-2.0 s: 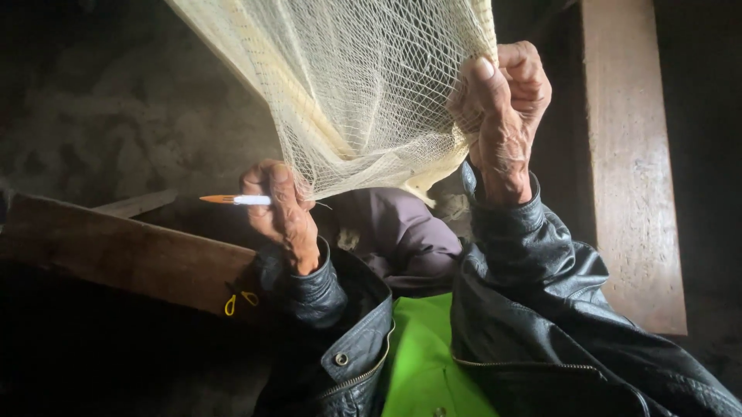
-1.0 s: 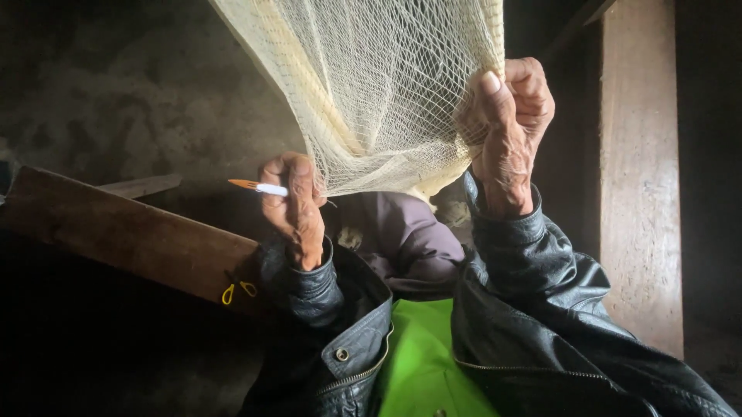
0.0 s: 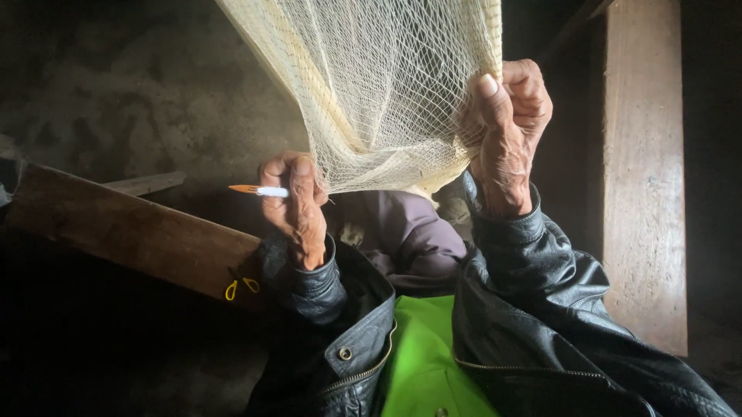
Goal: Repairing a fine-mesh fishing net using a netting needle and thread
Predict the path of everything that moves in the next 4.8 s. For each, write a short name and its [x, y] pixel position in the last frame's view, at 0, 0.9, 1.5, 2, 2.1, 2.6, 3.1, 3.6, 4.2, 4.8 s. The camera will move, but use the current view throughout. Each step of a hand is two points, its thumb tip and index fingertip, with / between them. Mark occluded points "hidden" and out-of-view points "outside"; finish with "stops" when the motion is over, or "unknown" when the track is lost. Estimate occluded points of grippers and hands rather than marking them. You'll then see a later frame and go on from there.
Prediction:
cream fine-mesh fishing net: [383, 83] [381, 83] [379, 85] [374, 83] [375, 82] [378, 77] [378, 71] [385, 49] stops
orange netting needle with white thread: [268, 191] [264, 190] [263, 201] [264, 209] [265, 207] [273, 200] [299, 175] [379, 78] [380, 73] [380, 67]
left hand: [303, 164]/[303, 167] [300, 165]/[301, 166] [303, 176]/[302, 181] [300, 178]/[302, 181] [302, 178]/[303, 180] [306, 172]/[306, 181] [293, 174]/[315, 158] [366, 90]/[354, 68] [368, 80]/[363, 63] [366, 77]/[357, 58]
right hand: [482, 79]/[485, 88] [477, 80]/[483, 89] [479, 81]/[482, 90] [478, 85]/[479, 94] [476, 86]/[478, 96] [475, 90]/[477, 103] [473, 89]/[478, 102] [477, 100]/[479, 114] [473, 105]/[474, 115] [471, 106]/[475, 116]

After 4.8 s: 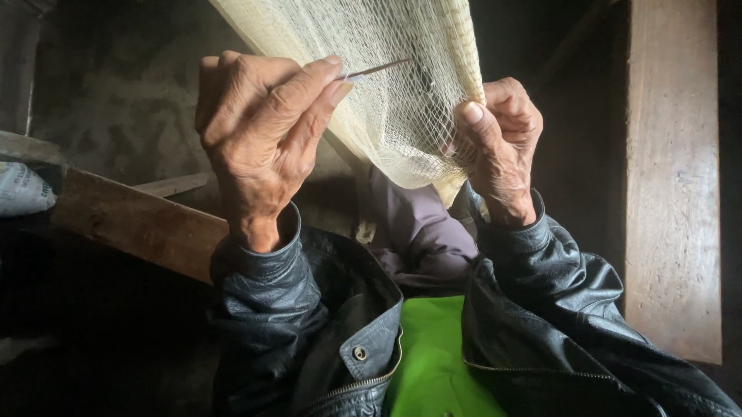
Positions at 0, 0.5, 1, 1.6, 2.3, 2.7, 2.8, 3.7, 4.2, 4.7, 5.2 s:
cream fine-mesh fishing net: [377, 56] [380, 66] [373, 55] [364, 44] [343, 37] [334, 41] [327, 40] [363, 51] [357, 48] [363, 49] [367, 53]
orange netting needle with white thread: [362, 73] [363, 87] [381, 91] [393, 83] [419, 89] [420, 89] [416, 97] [400, 79] [407, 83] [400, 82] [390, 86]
left hand: [349, 83]/[337, 66] [352, 91]/[343, 75] [360, 88]/[355, 69] [373, 87]/[356, 72] [394, 101]/[372, 113] [406, 100]/[383, 95] [394, 110]/[374, 116] [372, 103]/[363, 77] [381, 105]/[376, 95] [371, 100]/[363, 112] [357, 101]/[366, 123]
right hand: [465, 106]/[471, 115] [464, 102]/[471, 114] [455, 106]/[462, 116] [440, 126]/[446, 137] [421, 142]/[429, 150] [406, 147]/[415, 153] [404, 149]/[414, 158] [437, 123]/[444, 130] [432, 129]/[439, 136] [438, 126]/[444, 130] [441, 119]/[446, 127]

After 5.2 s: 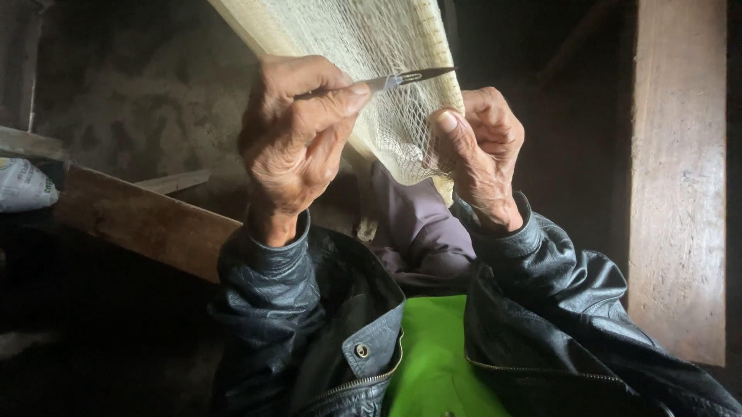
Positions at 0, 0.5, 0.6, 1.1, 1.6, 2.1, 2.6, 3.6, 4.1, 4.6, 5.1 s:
cream fine-mesh fishing net: [369, 49] [368, 46] [366, 46] [363, 44] [335, 39] [309, 25] [281, 23] [310, 65] [319, 69] [338, 57] [369, 55]
orange netting needle with white thread: [392, 82] [402, 79] [403, 76] [413, 83] [438, 87] [449, 87] [428, 73] [577, 140] [488, 112] [191, 108] [284, 53]
left hand: [359, 98]/[367, 120] [376, 97]/[366, 80] [375, 95]/[369, 77] [374, 86]/[377, 86] [397, 109]/[403, 94] [411, 94]/[409, 69] [426, 71]/[420, 45] [548, 109]/[554, 122] [576, 163]/[586, 173] [217, 121]/[215, 98] [292, 74]/[326, 55]
right hand: [443, 116]/[449, 124] [439, 118]/[447, 123] [437, 121]/[446, 125] [432, 135]/[439, 139] [413, 147]/[421, 156] [401, 148]/[402, 146] [399, 145]/[398, 138] [358, 134]/[376, 153] [407, 116]/[412, 108] [415, 112]/[421, 123] [450, 75]/[457, 83]

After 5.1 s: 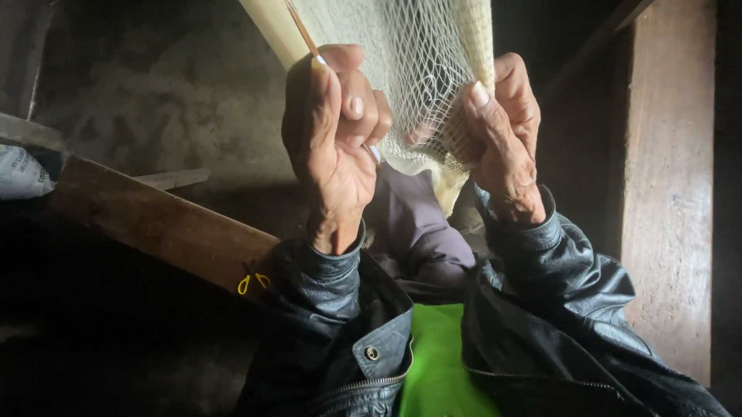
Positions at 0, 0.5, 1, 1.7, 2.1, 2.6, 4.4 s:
cream fine-mesh fishing net: [394, 64] [395, 58] [394, 58] [394, 54] [396, 57] [410, 53] [400, 47]
orange netting needle with white thread: [318, 56] [335, 83] [341, 107] [364, 111] [370, 129] [389, 122] [346, 111]
left hand: [323, 77]/[356, 61] [347, 102]/[365, 113] [348, 126]/[372, 127] [375, 128]/[399, 129] [382, 148]/[402, 149] [400, 141]/[419, 140] [424, 92]/[414, 87]
right hand: [470, 87]/[475, 95] [464, 103]/[483, 105] [450, 111]/[454, 121] [457, 91]/[471, 100] [452, 100]/[467, 123] [470, 100]/[484, 117] [451, 96]/[475, 116]

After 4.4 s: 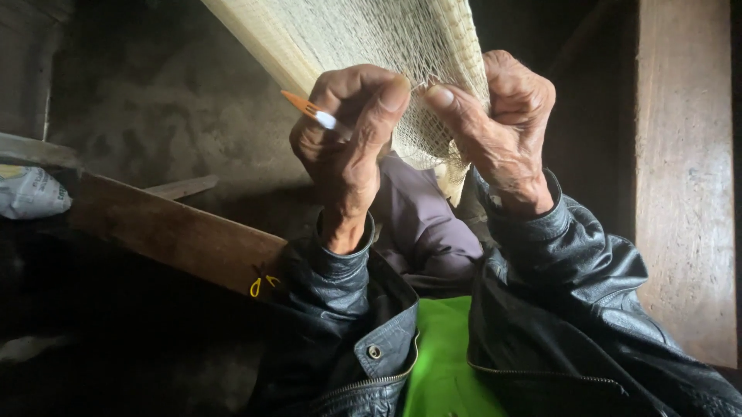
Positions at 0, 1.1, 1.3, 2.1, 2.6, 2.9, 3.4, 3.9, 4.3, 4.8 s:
cream fine-mesh fishing net: [371, 46] [372, 51] [371, 50] [374, 57] [373, 61] [374, 69] [371, 68] [367, 58] [366, 53] [369, 61]
orange netting needle with white thread: [321, 117] [346, 119] [345, 132] [337, 127] [333, 138] [352, 161] [327, 179] [318, 152] [314, 135] [308, 145]
left hand: [398, 91]/[389, 86] [407, 95]/[405, 99] [406, 103]/[405, 106] [411, 103]/[410, 106] [408, 104]/[410, 106] [373, 164]/[429, 127] [409, 150]/[390, 138] [363, 203]/[370, 105] [391, 94]/[383, 88] [383, 106]/[378, 104]
right hand: [429, 91]/[457, 110] [429, 99]/[446, 99] [427, 98]/[442, 96] [428, 105]/[438, 104] [432, 95]/[445, 110] [437, 89]/[434, 93] [436, 88]/[450, 103] [429, 94]/[434, 102] [423, 96]/[434, 112] [430, 94]/[435, 99]

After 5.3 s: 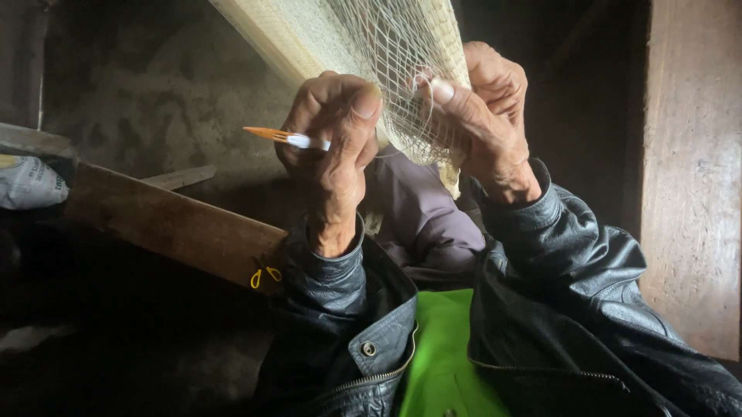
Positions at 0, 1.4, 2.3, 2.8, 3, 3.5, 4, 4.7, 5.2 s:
orange netting needle with white thread: [294, 139] [306, 132] [380, 109] [396, 157] [349, 175] [379, 105] [395, 94] [399, 92] [392, 94]
left hand: [370, 96]/[368, 101] [364, 98]/[362, 92] [363, 129]/[374, 114] [385, 161]/[415, 166] [360, 186]/[385, 185] [368, 134]/[364, 103] [387, 117]/[376, 98] [392, 121]/[382, 96] [391, 129]/[369, 102]
right hand: [432, 86]/[431, 90] [418, 85]/[424, 84] [418, 86]/[423, 82] [416, 78]/[422, 77] [413, 80]/[420, 83] [424, 77]/[432, 78] [438, 59]/[449, 61] [440, 59]/[449, 55] [437, 60]/[445, 60]

